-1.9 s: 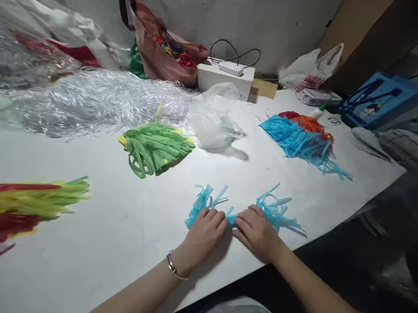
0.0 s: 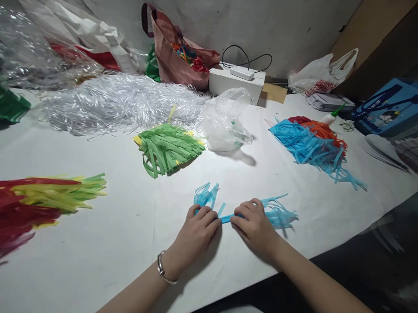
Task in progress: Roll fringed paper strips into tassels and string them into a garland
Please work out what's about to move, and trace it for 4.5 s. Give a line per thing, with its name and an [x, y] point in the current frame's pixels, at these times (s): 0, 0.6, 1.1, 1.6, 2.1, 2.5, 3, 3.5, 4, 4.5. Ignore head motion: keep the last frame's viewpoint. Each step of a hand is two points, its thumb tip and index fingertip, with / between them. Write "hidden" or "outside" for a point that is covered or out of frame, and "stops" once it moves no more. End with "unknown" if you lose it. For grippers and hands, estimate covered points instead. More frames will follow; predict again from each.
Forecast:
light blue fringed paper strip: [227, 219] [227, 219] [229, 217] [231, 216] [228, 205] [244, 196] [239, 225] [236, 215] [266, 187] [275, 178]
left hand: [217, 223]/[223, 225] [215, 221]/[219, 225] [215, 217]/[216, 223] [218, 218]/[221, 227] [215, 215]/[223, 209] [197, 201]/[208, 190] [236, 212]/[235, 213] [226, 200]/[224, 200] [226, 181]/[226, 186] unknown
right hand: [236, 220]/[234, 225] [239, 216]/[237, 222] [243, 209]/[243, 214] [241, 214]/[238, 221] [246, 198]/[237, 199] [249, 183]/[242, 187] [242, 196]/[233, 199] [229, 205]/[222, 198] [236, 186]/[228, 189] [250, 173]/[245, 180]

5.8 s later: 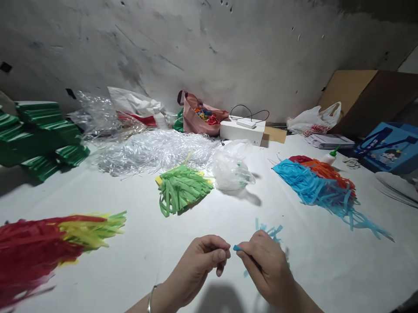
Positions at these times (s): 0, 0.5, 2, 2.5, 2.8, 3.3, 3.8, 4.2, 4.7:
light blue fringed paper strip: [265, 242] [244, 264] [269, 262] [261, 271] [261, 270] [259, 278] [259, 279] [264, 276] [254, 275]
left hand: [229, 252]/[228, 250] [224, 267]/[227, 266] [227, 272]/[232, 274] [229, 271]/[232, 273] [230, 272]/[232, 275] [232, 273]/[235, 272] [223, 269]/[227, 277] [218, 273]/[222, 282] [212, 270]/[218, 278]
right hand: [244, 252]/[237, 255] [231, 274]/[229, 278] [236, 272]/[230, 283] [237, 272]/[233, 282] [237, 271]/[233, 282] [236, 269]/[234, 280] [240, 270]/[233, 276] [240, 273]/[232, 275] [235, 274]/[231, 279]

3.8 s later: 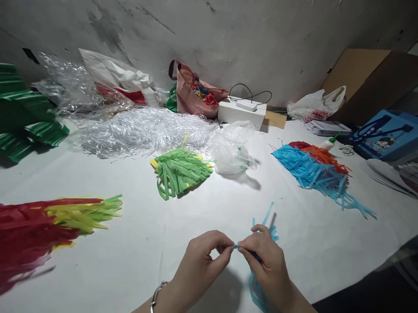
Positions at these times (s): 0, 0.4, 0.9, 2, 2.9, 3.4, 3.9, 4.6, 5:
light blue fringed paper strip: [261, 254] [267, 250] [257, 250] [57, 228] hidden hidden hidden [97, 205] [97, 205]
light blue fringed paper strip: [320, 176] [320, 176] [320, 176] [320, 176] [318, 173] [315, 172] [344, 186] [287, 239] [276, 245]
left hand: [229, 247]/[233, 254] [224, 251]/[229, 258] [218, 248]/[224, 255] [10, 187]/outside unknown

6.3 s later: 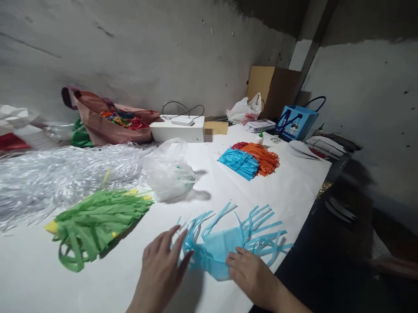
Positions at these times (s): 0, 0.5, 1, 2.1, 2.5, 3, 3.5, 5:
light blue fringed paper strip: [222, 249] [232, 242] [225, 244] [220, 243] [220, 262] [217, 261] [216, 261] [218, 272]
left hand: [189, 249]/[192, 231] [226, 298]/[225, 276] [211, 243]/[210, 257] [207, 254]/[212, 243] [208, 276]/[215, 276] [202, 261]/[200, 273] [206, 271]/[214, 265] [199, 287]/[213, 282]
right hand: [233, 272]/[227, 275] [242, 270]/[235, 269] [232, 234]/[232, 240] [229, 252]/[222, 253] [233, 265]/[228, 270] [228, 247]/[233, 252] [223, 261]/[223, 269] [231, 262]/[225, 268]

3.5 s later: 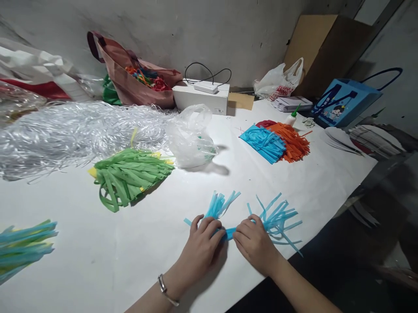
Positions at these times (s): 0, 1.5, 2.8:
light blue fringed paper strip: [231, 233] [232, 244] [231, 242]
left hand: [220, 239]/[228, 236] [213, 251]/[226, 250] [221, 246]/[223, 256]
right hand: [237, 235]/[236, 242] [246, 238]/[238, 242] [245, 236]/[240, 244]

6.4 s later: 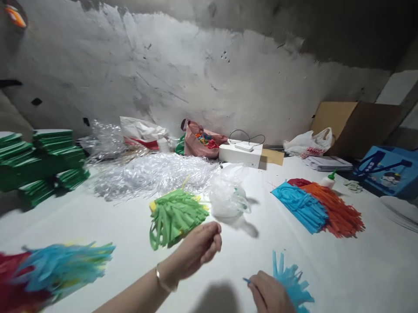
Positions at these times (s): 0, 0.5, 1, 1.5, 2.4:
light blue fringed paper strip: [285, 283] [248, 303] [241, 309] stops
left hand: [218, 220]/[218, 234] [192, 300]/[199, 300] [195, 309]/[199, 306] outside outside
right hand: [254, 283]/[249, 290] [204, 310]/outside outside outside outside

